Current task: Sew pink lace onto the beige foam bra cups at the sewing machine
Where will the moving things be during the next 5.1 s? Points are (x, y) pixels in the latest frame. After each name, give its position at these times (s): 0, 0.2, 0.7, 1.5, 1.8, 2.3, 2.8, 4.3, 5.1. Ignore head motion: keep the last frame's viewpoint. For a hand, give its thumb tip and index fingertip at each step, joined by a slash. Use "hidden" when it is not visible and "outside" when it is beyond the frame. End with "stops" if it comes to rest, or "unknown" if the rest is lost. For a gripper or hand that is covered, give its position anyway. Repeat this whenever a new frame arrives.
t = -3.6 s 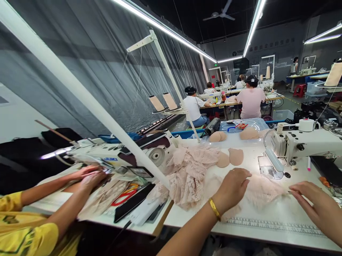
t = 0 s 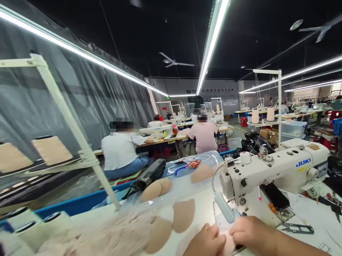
pink lace piece: (229, 242) (231, 252) (237, 255) (241, 250) (240, 246) (239, 243) (237, 241) outside outside
left hand: (218, 255)/(215, 252) (229, 254)/outside (234, 255)/outside (237, 253)/outside (237, 247)/(232, 253) (235, 236)/(236, 240) (233, 229)/(232, 225) outside outside
right hand: (233, 240)/(240, 246) (246, 235)/(240, 248) (250, 244)/outside (252, 238)/(245, 247) (250, 236)/(244, 245) (251, 230)/(249, 239) (249, 228)/(250, 239) outside/(253, 243) outside/(244, 243)

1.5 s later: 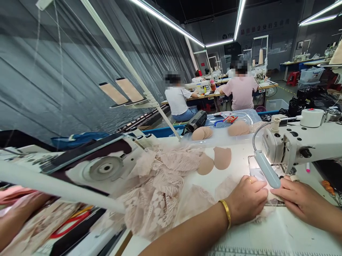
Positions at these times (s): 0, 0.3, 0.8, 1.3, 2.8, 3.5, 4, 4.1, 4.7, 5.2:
pink lace piece: (269, 199) (269, 196) (267, 193) (265, 191) (275, 245) (284, 250) (275, 218) (275, 218) (274, 216) (275, 207)
beige foam bra cup: hidden hidden hidden hidden outside (289, 250) (270, 198) (270, 196) (269, 195) (270, 191)
left hand: (265, 200)/(260, 201) (266, 196)/(260, 197) (264, 188)/(264, 190) (263, 181)/(262, 178) (256, 219)/(270, 215) outside (262, 213)/(262, 214) (263, 212)/(263, 213) (257, 207)/(263, 211) (255, 195)/(255, 199)
right hand: (283, 196)/(274, 199) (281, 194)/(273, 197) (282, 189)/(277, 194) (281, 187)/(279, 195) (290, 237)/(285, 201) (287, 219)/(277, 200) (283, 190)/(267, 192) (280, 190)/(266, 190) (280, 191)/(266, 189) (283, 190)/(275, 194)

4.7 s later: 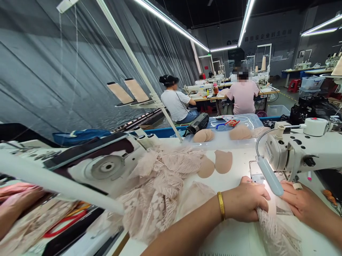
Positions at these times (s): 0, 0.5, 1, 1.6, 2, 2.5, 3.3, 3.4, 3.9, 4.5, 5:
pink lace piece: (275, 224) (276, 215) (277, 213) (277, 206) (280, 201) (275, 198) (276, 200) (277, 201) (273, 198) stops
beige foam bra cup: (271, 202) (272, 198) (271, 197) (272, 197) (275, 196) (272, 193) (273, 200) (273, 201) (273, 199) stops
left hand: (258, 214)/(264, 219) (257, 202)/(257, 206) (252, 197)/(253, 202) (256, 191)/(259, 198) (264, 188)/(262, 196) (268, 210)/(263, 196) (257, 204)/(260, 208) (259, 201)/(260, 207) (257, 195)/(258, 200) (259, 194)/(259, 200) (259, 194)/(261, 197)
right hand: (282, 199)/(268, 196) (284, 198)/(277, 202) (284, 212)/(275, 213) (286, 201)/(283, 208) (290, 193)/(287, 199) (288, 197)/(277, 189) (292, 194)/(280, 191) (289, 198)/(278, 194) (287, 197)/(271, 190) (285, 194)/(270, 186) (288, 192)/(282, 185)

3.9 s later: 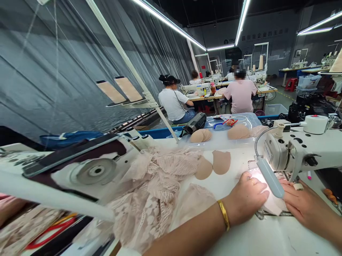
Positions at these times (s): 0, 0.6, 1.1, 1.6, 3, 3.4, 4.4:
pink lace piece: (274, 199) (274, 198) (274, 198) (274, 199) (257, 166) stops
pink lace piece: (194, 203) (194, 203) (194, 203) (194, 203) (194, 203) (205, 215) (250, 242)
beige foam bra cup: (273, 200) (274, 199) (274, 199) (274, 200) (257, 164) stops
left hand: (257, 196)/(258, 202) (259, 195)/(259, 201) (259, 195)/(261, 198) (259, 196)/(261, 201) (243, 186)/(244, 184) (219, 254)/(220, 242) (248, 227)/(233, 224)
right hand: (288, 197)/(270, 190) (286, 194)/(270, 186) (288, 192)/(282, 184) (289, 190)/(283, 184) (284, 196)/(284, 204) unknown

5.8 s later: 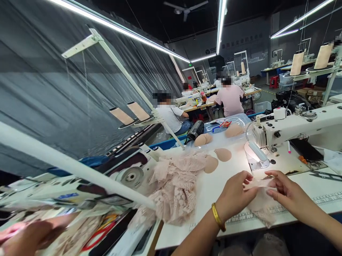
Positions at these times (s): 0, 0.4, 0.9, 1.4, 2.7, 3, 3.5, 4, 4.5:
pink lace piece: (262, 199) (253, 200) (245, 168) (246, 167) (246, 164) (247, 161) (248, 160) (246, 157) (250, 167)
beige foam bra cup: (261, 197) (250, 203) (254, 173) (258, 173) (260, 172) (261, 172) (261, 170) (261, 169) (256, 172)
left hand: (257, 191)/(255, 182) (255, 198)/(254, 188) (253, 183)/(252, 184) (253, 177)/(253, 179) (256, 172)/(256, 175) (256, 168)/(258, 169) (257, 167)/(260, 168) (255, 165)/(256, 166) (250, 176)/(255, 170)
right hand: (266, 189)/(263, 175) (266, 190)/(254, 182) (263, 175)/(257, 181) (268, 173)/(261, 175) (268, 170)/(266, 176) (271, 169)/(269, 174) (270, 169)/(269, 174) (270, 168)/(267, 173) (259, 169)/(257, 164)

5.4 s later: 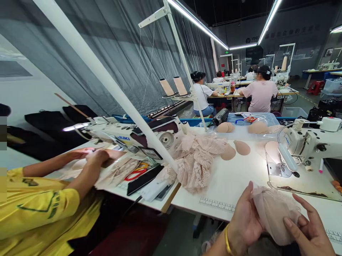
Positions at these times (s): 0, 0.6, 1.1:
pink lace piece: (275, 212) (278, 204) (278, 211)
beige foam bra cup: (278, 217) (280, 208) (283, 210)
left hand: (257, 185)/(273, 190) (277, 202)/(280, 192) (280, 208)/(279, 194)
right hand: (287, 217)/(291, 198) (291, 214)/(293, 208) (300, 214)/(301, 214)

